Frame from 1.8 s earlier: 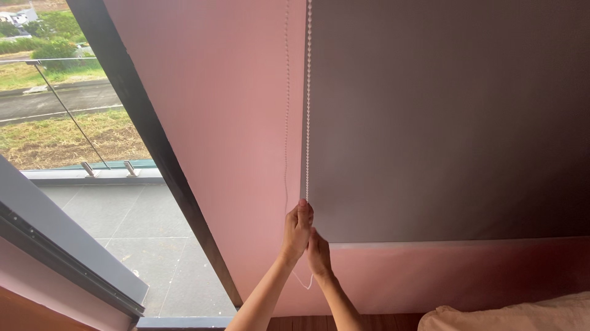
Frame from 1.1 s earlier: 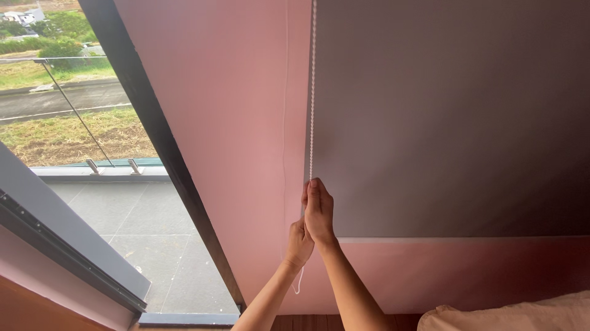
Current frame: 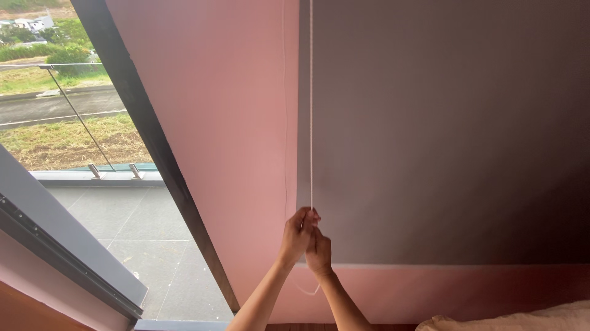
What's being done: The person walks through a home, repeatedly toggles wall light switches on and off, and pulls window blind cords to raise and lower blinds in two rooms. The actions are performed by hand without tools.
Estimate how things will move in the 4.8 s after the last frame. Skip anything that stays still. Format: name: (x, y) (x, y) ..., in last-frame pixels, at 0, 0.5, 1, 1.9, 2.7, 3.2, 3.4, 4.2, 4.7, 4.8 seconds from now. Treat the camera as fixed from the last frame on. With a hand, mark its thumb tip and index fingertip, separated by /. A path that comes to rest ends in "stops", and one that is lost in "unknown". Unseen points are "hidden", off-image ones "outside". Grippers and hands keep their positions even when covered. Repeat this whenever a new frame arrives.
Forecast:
thin white beaded blind cord: (312, 143) (306, 151) (300, 161) (296, 158) hidden hidden hidden hidden hidden hidden
plain grey roller blind: (442, 131) (438, 138) (441, 154) (441, 154) (441, 154) hidden hidden hidden hidden hidden
left hand: (310, 212)/(317, 217) (308, 227)/(313, 231) (297, 260)/(302, 261) (356, 317)/(357, 283) unknown
right hand: (311, 229)/(305, 232) (311, 242)/(306, 247) (314, 264)/(312, 255) outside unknown

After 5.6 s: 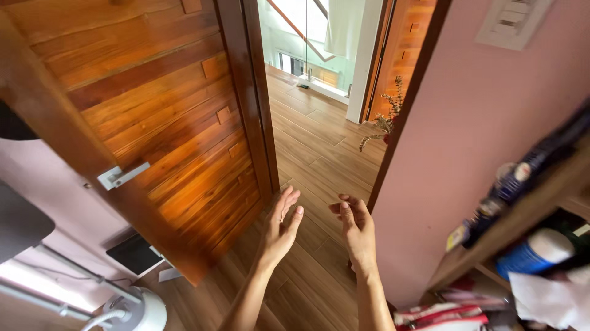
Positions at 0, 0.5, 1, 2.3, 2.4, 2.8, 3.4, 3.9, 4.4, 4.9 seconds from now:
left hand: (300, 210)/(290, 186) (306, 113)/(301, 102) (342, 75)/(341, 69) (407, 22)/(407, 21) (411, 20)/(412, 20) (427, 13)/(429, 13) (464, 5)/(466, 5) (505, 1)/(508, 1) outside/(559, 1) outside
right hand: (344, 204)/(340, 197) (342, 112)/(338, 110) (371, 81)/(371, 79) (430, 24)/(430, 25) (432, 22)/(433, 23) (442, 13)/(443, 14) (479, 6)/(480, 7) (519, 4)/(522, 5) (563, 5)/(567, 7) outside

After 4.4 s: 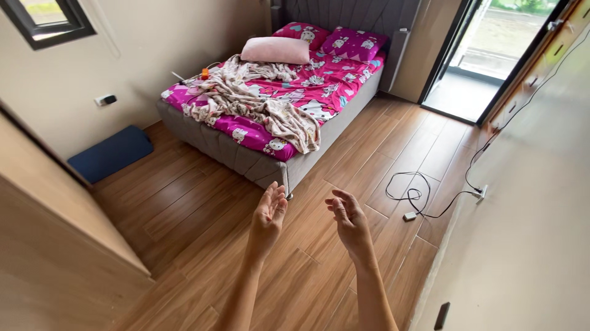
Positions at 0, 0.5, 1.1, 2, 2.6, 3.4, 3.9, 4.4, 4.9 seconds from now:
left hand: (284, 199)/(276, 183) (301, 115)/(296, 107) (341, 62)/(339, 55) (384, 24)/(383, 21) (409, 7)/(408, 5) outside outside outside outside
right hand: (336, 201)/(333, 192) (339, 110)/(337, 108) (368, 63)/(368, 63) (402, 24)/(403, 25) (429, 5)/(429, 6) outside outside outside outside

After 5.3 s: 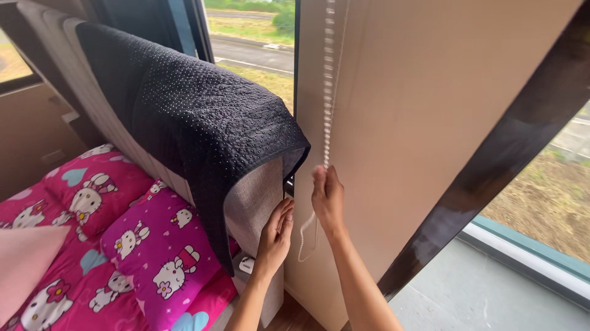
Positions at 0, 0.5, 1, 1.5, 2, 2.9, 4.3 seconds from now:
white beaded blind chain loop: (327, 133) (312, 140) (305, 154) (306, 155) (305, 163) stops
left hand: (290, 215)/(290, 199) (324, 204)/(333, 192) (321, 237)/(328, 249) (317, 279)/(320, 292) (307, 242)/(313, 223) (324, 260)/(328, 281) (329, 240)/(337, 260)
right hand: (320, 168)/(315, 176) (320, 238)/(313, 235) (348, 238)/(330, 231) (337, 225)/(319, 234) (333, 254)/(328, 272) (364, 237)/(335, 230) (329, 260)/(316, 273)

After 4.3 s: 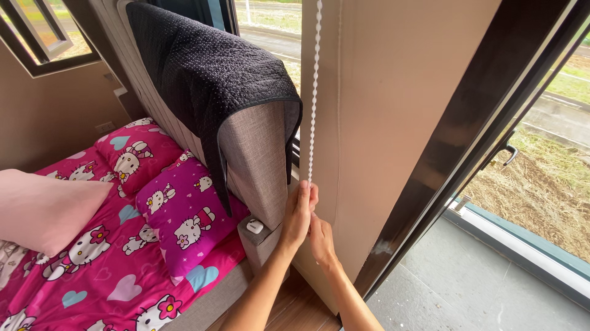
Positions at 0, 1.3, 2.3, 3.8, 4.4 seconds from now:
white beaded blind chain loop: (312, 138) (319, 139) (314, 134) (326, 128) (327, 128)
grey striped zebra blind: hidden hidden (268, 5) (239, 9) (231, 9)
left hand: (304, 182)/(312, 203) (297, 210)/(304, 202) (307, 189)/(311, 209) (313, 163)/(322, 151) (326, 173)/(331, 172)
right hand: (315, 215)/(303, 226) (322, 186)/(314, 203) (330, 197)/(317, 194) (321, 196)/(315, 198) (336, 173)/(329, 167)

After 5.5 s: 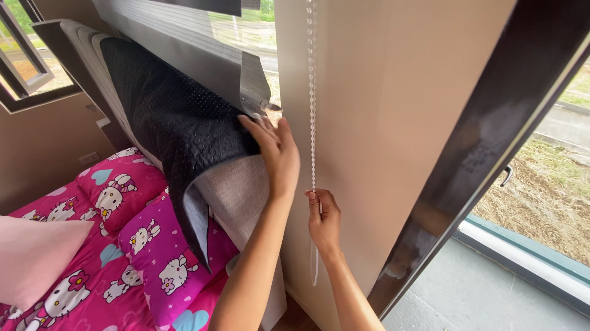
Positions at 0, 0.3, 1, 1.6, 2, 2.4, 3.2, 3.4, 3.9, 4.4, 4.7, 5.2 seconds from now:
white beaded blind chain loop: (313, 143) (314, 130) (314, 140) (316, 161) (318, 162) (313, 170) (307, 172) (304, 173) (311, 175) (304, 171) (301, 170) (300, 169)
grey striped zebra blind: (198, 41) (217, 29) (231, 48) (237, 62) (235, 64) (238, 70) (242, 75) (240, 77) (240, 79) (247, 80) stops
left hand: (286, 121)/(244, 114) (291, 100)/(254, 78) (317, 169)/(320, 167) (316, 221)/(320, 222) (317, 253)/(318, 254) (295, 242)/(296, 233) (305, 250)/(311, 254) (302, 254)/(309, 261) (283, 260)/(292, 253) (302, 231)/(310, 223) (301, 242)/(308, 240) (303, 268)/(307, 270)
right hand: (313, 193)/(308, 194) (314, 183)/(309, 184) (313, 216)/(313, 212) (335, 213)/(328, 201) (312, 217)/(312, 212) (311, 243)/(309, 239) (321, 259)/(311, 241) (322, 247)/(312, 231) (308, 246)/(304, 246) (305, 263)/(303, 260) (310, 272)/(303, 254) (305, 232)/(303, 218)

